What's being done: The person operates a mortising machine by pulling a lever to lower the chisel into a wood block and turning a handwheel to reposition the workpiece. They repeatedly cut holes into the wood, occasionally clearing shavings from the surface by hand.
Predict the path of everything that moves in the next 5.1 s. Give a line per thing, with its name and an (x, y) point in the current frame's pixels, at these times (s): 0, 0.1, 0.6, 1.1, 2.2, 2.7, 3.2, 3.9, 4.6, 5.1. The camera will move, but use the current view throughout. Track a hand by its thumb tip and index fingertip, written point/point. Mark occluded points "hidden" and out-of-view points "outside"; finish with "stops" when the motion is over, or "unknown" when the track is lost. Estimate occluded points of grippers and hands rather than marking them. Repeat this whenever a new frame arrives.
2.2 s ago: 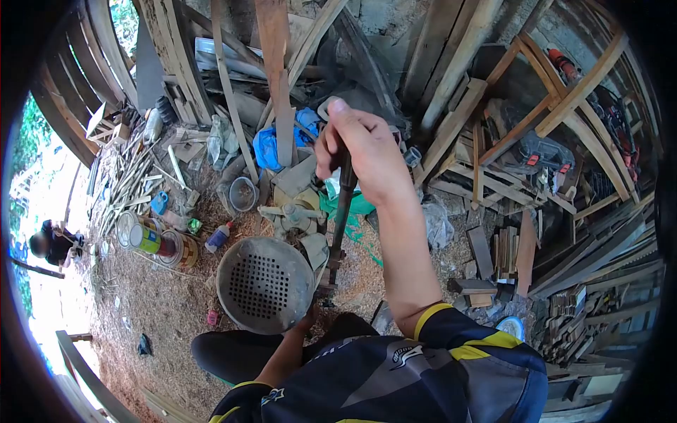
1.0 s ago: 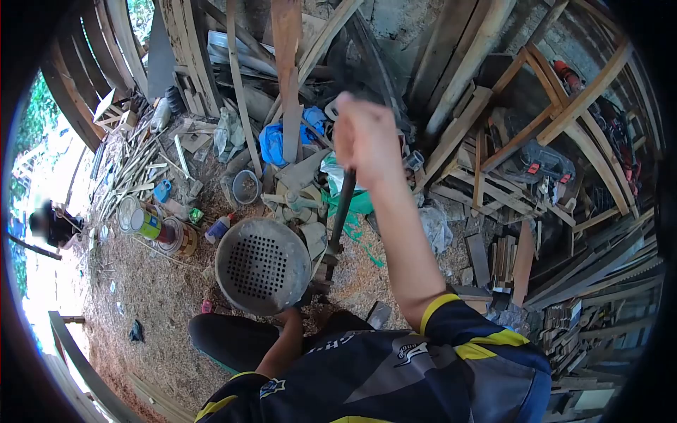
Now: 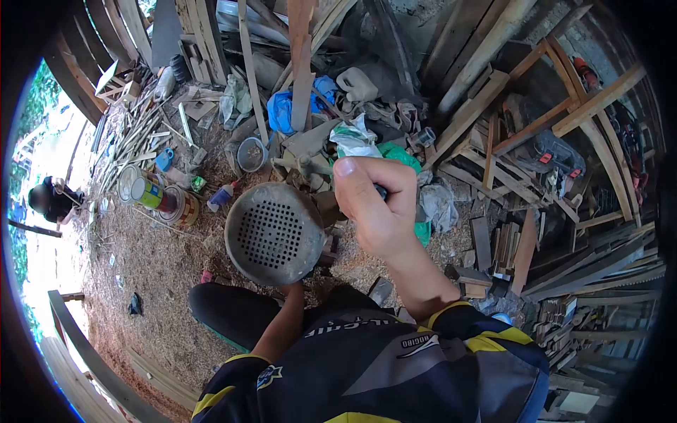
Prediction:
mortiser lever with black grip: (370, 197) (372, 191) (357, 184) (334, 180) (348, 243) (348, 237) (343, 244) (334, 259) hidden hidden
left hand: (279, 271)/(279, 273) (283, 269)/(282, 271) (282, 270)/(282, 272) (297, 273)/(295, 274) stops
right hand: (346, 160)/(355, 209) (347, 155)/(356, 204) (352, 171)/(358, 206) (350, 184)/(356, 206) (356, 186)/(355, 212) (364, 170)/(358, 205) (360, 185)/(356, 215) (351, 217)/(346, 240) unknown

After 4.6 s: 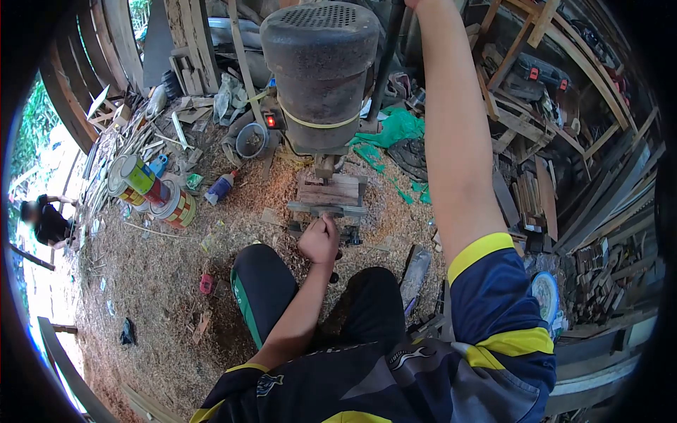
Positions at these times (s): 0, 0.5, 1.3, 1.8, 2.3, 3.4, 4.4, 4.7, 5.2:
mortiser lever with black grip: hidden hidden (387, 56) (397, 63) (421, 99) (385, 190) (404, 111) (386, 74) (379, 70)

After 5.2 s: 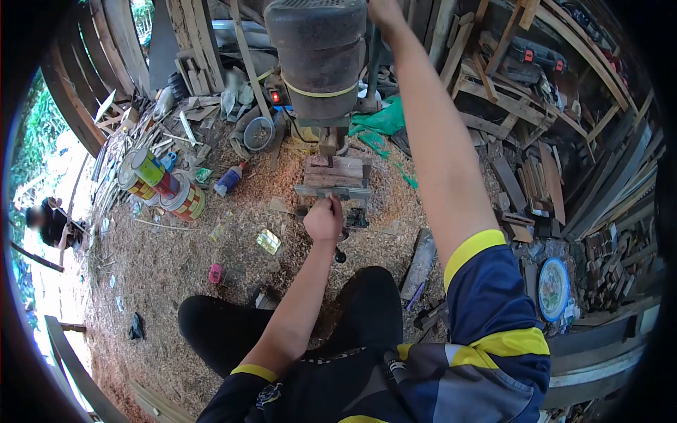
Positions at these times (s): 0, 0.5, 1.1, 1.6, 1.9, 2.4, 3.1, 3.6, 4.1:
left hand: (333, 196)/(333, 209) (334, 193)/(332, 207) (334, 195)/(332, 209) (337, 203)/(333, 214) (344, 215)/(340, 217) (332, 212)/(332, 221) (330, 212)/(330, 220) stops
right hand: outside (372, 18)/(366, 28) (381, 206)/(374, 210) (353, 222)/(349, 221) (364, 229)/(357, 221) (365, 229)/(364, 216) (371, 229)/(379, 221) (385, 239)/(391, 230) (387, 238)/(393, 227)

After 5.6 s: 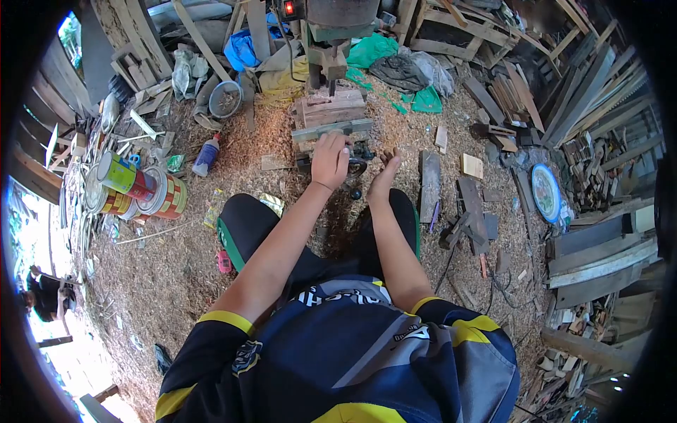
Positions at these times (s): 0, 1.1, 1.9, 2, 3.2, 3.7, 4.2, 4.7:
left hand: (347, 150)/(348, 146) (347, 151)/(347, 145) (351, 148)/(351, 146) (342, 137)/(346, 140) (351, 131)/(344, 134) (354, 129)/(348, 132) (354, 118)/(346, 123) (354, 120)/(346, 123)
right hand: (395, 156)/(392, 148) (382, 157)/(382, 149) (388, 163)/(386, 157) (399, 158)/(391, 153) outside outside outside outside

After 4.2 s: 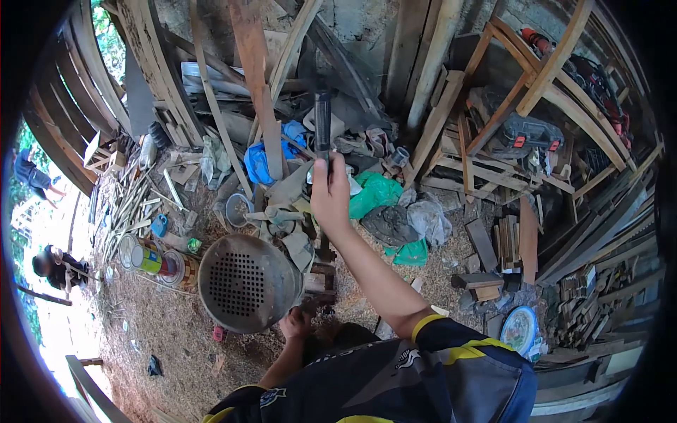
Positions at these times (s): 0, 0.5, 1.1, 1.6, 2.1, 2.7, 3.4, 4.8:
mortiser lever with black grip: (323, 161) (325, 167) (323, 166) (321, 175) (320, 191) (315, 214) (318, 247) (313, 277)
right hand: (321, 159)/(318, 163) (324, 139)/(316, 160) (328, 133)/(318, 170) (322, 160)/(312, 195) (316, 185)/(310, 215) (329, 187)/(308, 218) (322, 203)/(301, 220) (319, 264)/(302, 248)

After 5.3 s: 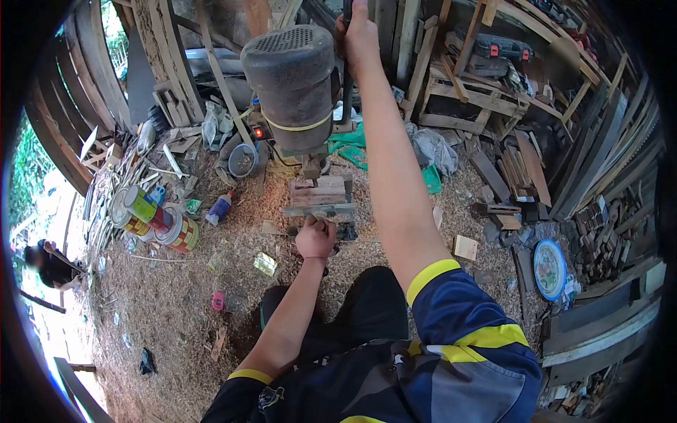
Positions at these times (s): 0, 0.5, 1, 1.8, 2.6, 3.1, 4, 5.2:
mortiser lever with black grip: (348, 55) (347, 47) (351, 46) (349, 61) (351, 92) (364, 147) (358, 110) hidden
left hand: (327, 220)/(325, 229) (328, 221)/(325, 230) (330, 223)/(323, 232) (342, 234)/(331, 237) (341, 235)/(331, 237) (342, 234)/(330, 236) (339, 233)/(327, 236) (335, 230)/(326, 233)
right hand: outside/(335, 29) outside/(340, 4) outside outside (362, 11)/(349, 35) (374, 130)/(360, 151) (369, 107)/(352, 101) (344, 41)/(342, 43)

